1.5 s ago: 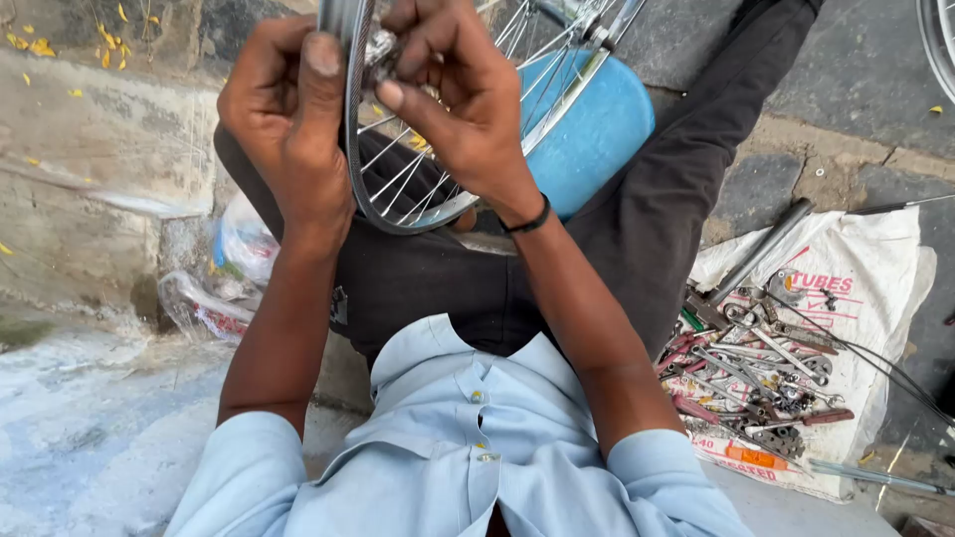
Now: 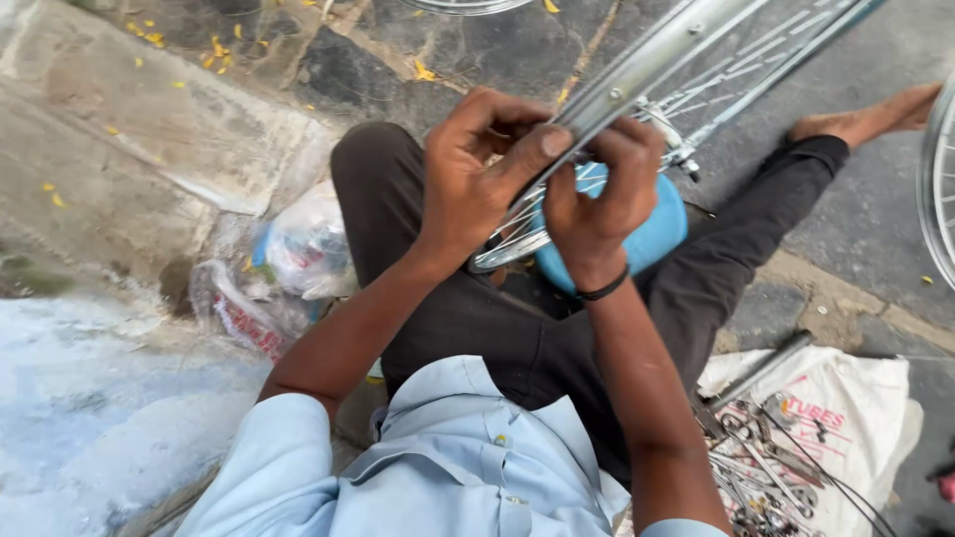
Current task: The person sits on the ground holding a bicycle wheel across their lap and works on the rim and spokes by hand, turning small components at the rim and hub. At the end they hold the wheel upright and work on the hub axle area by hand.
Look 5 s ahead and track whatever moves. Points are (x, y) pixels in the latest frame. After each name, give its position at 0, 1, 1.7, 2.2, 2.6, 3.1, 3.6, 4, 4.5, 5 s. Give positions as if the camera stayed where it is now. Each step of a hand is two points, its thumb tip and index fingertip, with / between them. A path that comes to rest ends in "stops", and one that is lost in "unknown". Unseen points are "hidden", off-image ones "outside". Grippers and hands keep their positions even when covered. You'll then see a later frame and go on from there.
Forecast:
silver spoked bicycle wheel: (649, 112) (633, 151) (620, 155) (613, 176) (612, 183) (612, 168) (615, 166) (588, 183) (590, 177) (608, 178)
small round metal spoke wrench: hidden (566, 140) (576, 155) (567, 140) (592, 146) (570, 141) (583, 136) (576, 148) (625, 150) (566, 148)
left hand: (551, 141)/(551, 123) (538, 132)/(549, 120) (539, 146)/(520, 186) (554, 114)/(555, 110) (556, 108)/(543, 134) (568, 123)/(581, 124) (557, 116)/(561, 122) (554, 132)/(538, 161) (530, 104)/(506, 126) (541, 125)/(533, 130)
right hand: (569, 148)/(600, 133) (533, 165)/(574, 146) (579, 188)/(586, 154) (546, 159)/(578, 124) (605, 176)/(615, 154) (566, 138)/(608, 109) (559, 163)/(586, 155) (569, 148)/(594, 138) (607, 160)/(650, 142) (572, 176)/(588, 140)

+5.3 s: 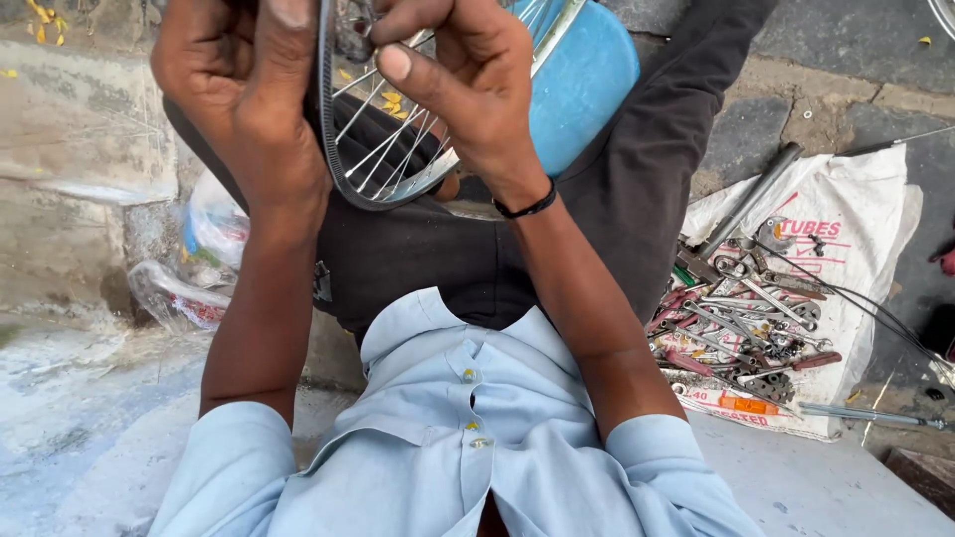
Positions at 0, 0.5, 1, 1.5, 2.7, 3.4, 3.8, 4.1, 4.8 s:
silver spoked bicycle wheel: (433, 60) (474, 55) (468, 41) (462, 34) (447, 57) (444, 54) (451, 27) (458, 23) (447, 54)
small round metal spoke wrench: (355, 30) (362, 42) (378, 19) (367, 34) (396, 43) (384, 36) (373, 8) (379, 3) outside
left hand: outside/(281, 19) outside/(325, 19) (315, 9)/(342, 21) outside/(321, 28) (341, 27)/(355, 65) (331, 14)/(365, 45) outside/(339, 9) outside/(346, 2) (313, 20)/(333, 48)
right hand: (389, 59)/(385, 29) (354, 54)/outside (359, 80)/(382, 60) (357, 65)/(380, 34) (377, 75)/(403, 4) (395, 50)/outside (355, 80)/(374, 32) (358, 56)/(382, 45) (399, 29)/outside

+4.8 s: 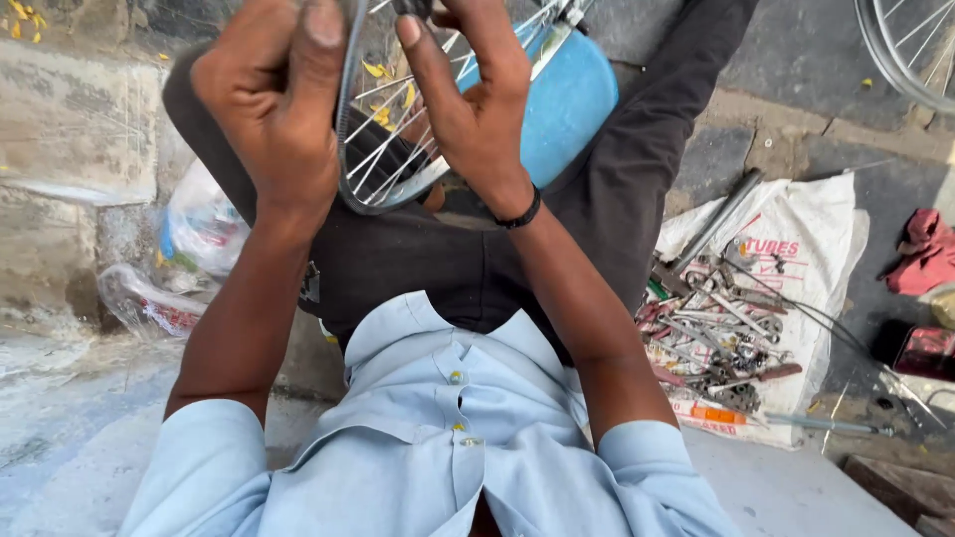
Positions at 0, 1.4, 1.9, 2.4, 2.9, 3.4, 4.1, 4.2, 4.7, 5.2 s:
silver spoked bicycle wheel: (455, 60) (472, 39) (439, 53) (455, 45) (426, 63) (430, 62) (461, 49) (456, 54) (449, 54) (462, 54)
small round metal spoke wrench: (413, 7) (365, 25) (435, 13) (382, 22) (386, 29) (380, 37) (452, 7) (427, 11) (395, 30) (404, 35)
left hand: (333, 20)/(346, 48) (324, 22)/(344, 12) outside/(315, 7) (332, 17)/(343, 51) (343, 8)/(364, 38) (335, 15)/(348, 54) outside/(318, 35) (350, 15)/(354, 65) (347, 8)/(362, 25) (358, 2)/(352, 6)
right hand: (408, 35)/outside (351, 70)/(376, 36) (420, 52)/(460, 18) (380, 83)/outside (388, 71)/(386, 0) (365, 75)/(357, 21) (444, 42)/outside (427, 38)/outside (376, 81)/(392, 60) (397, 39)/(412, 2)

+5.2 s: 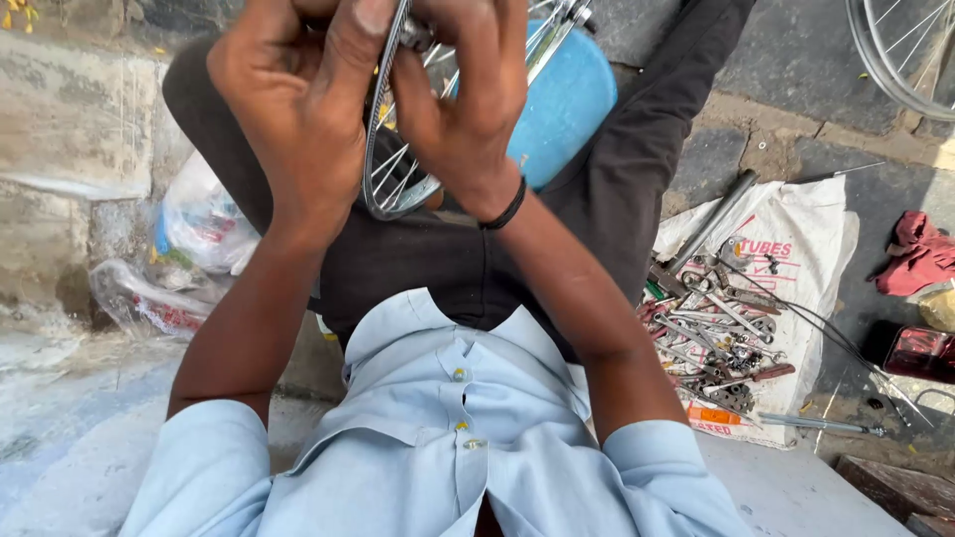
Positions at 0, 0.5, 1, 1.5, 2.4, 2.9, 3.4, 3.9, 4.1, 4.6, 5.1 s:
silver spoked bicycle wheel: (477, 52) (459, 46) (467, 49) (452, 45) (464, 53) (473, 49) (459, 50) (463, 63) (456, 59) (469, 56) (455, 57)
small round metal spoke wrench: (415, 33) (445, 23) (404, 37) (415, 26) (432, 9) (399, 16) (423, 12) (455, 12) (406, 33) (406, 23) (416, 15)
left hand: outside/(368, 1) (362, 27)/(357, 86) outside/(366, 36) outside/(366, 41) (369, 36)/(380, 62) outside/(341, 10) (350, 10)/(355, 43) outside/(346, 56) (358, 14)/(355, 41) outside/(351, 30) outside/(370, 39)
right hand: (408, 37)/outside (442, 69)/(460, 12) (388, 84)/(408, 61) (385, 25)/outside (422, 35)/outside (374, 58)/(403, 21) (408, 8)/outside (443, 35)/outside (413, 85)/(409, 9) (426, 63)/(439, 41) (399, 32)/outside

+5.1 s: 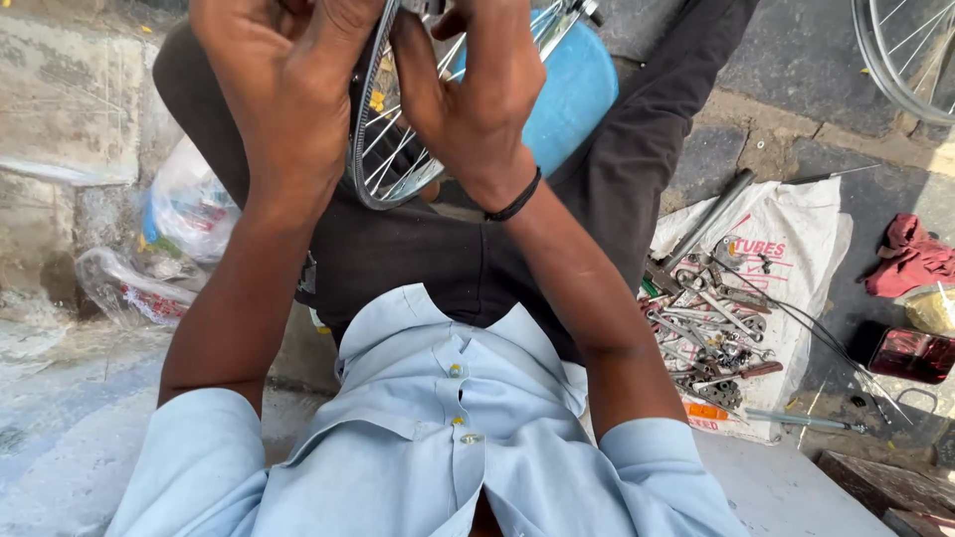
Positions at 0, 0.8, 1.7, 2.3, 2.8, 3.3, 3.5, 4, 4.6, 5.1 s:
silver spoked bicycle wheel: (463, 52) (464, 57) (477, 64) (467, 55) (456, 68) (461, 64) (472, 52) (437, 55) (467, 60) (464, 63)
small round metal spoke wrench: (424, 7) hidden (411, 30) (454, 29) (398, 43) (414, 36) (420, 34) (397, 28) (400, 15) (397, 52)
left hand: outside/(377, 30) outside/(360, 42) outside/(378, 18) (346, 15)/(358, 66) (350, 45)/(365, 74) (368, 16)/(372, 21) (382, 14)/(375, 43) (319, 12)/(316, 45) (345, 18)/(347, 31) (331, 36)/(352, 33)

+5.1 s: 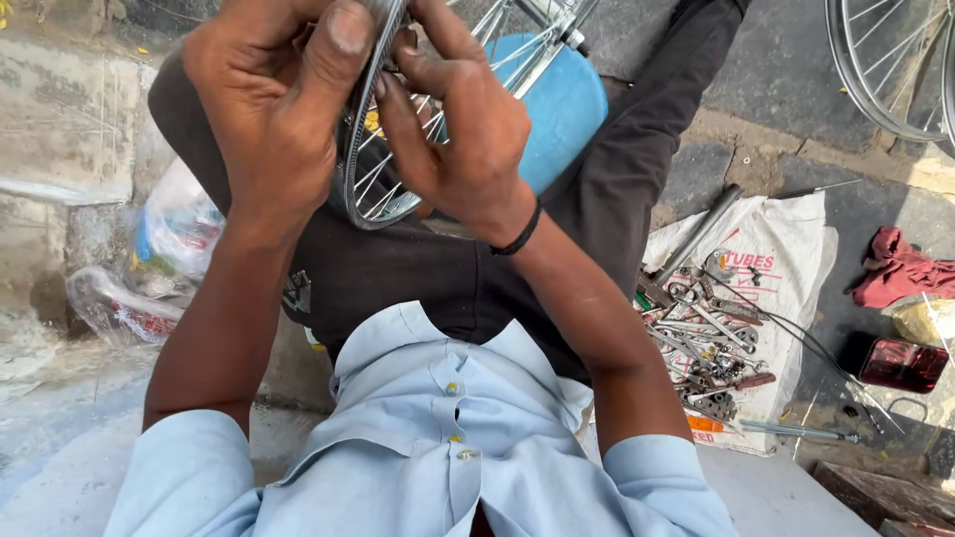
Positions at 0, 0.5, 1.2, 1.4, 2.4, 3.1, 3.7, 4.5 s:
silver spoked bicycle wheel: (470, 60) (429, 50) outside outside outside outside outside outside
small round metal spoke wrench: (400, 48) (351, 13) (435, 39) outside (475, 40) (446, 20) (443, 86) (418, 92)
left hand: (333, 30)/(354, 27) outside/(329, 31) outside outside/(417, 45) (405, 40)/(413, 1) outside (393, 73)/(372, 72) (367, 61)/(377, 38)
right hand: (392, 20)/outside (376, 29)/outside (439, 56)/(461, 21) (480, 29)/outside (446, 73)/(479, 5) (425, 69)/(458, 40) (424, 111)/(457, 62) (390, 97)/(421, 92)

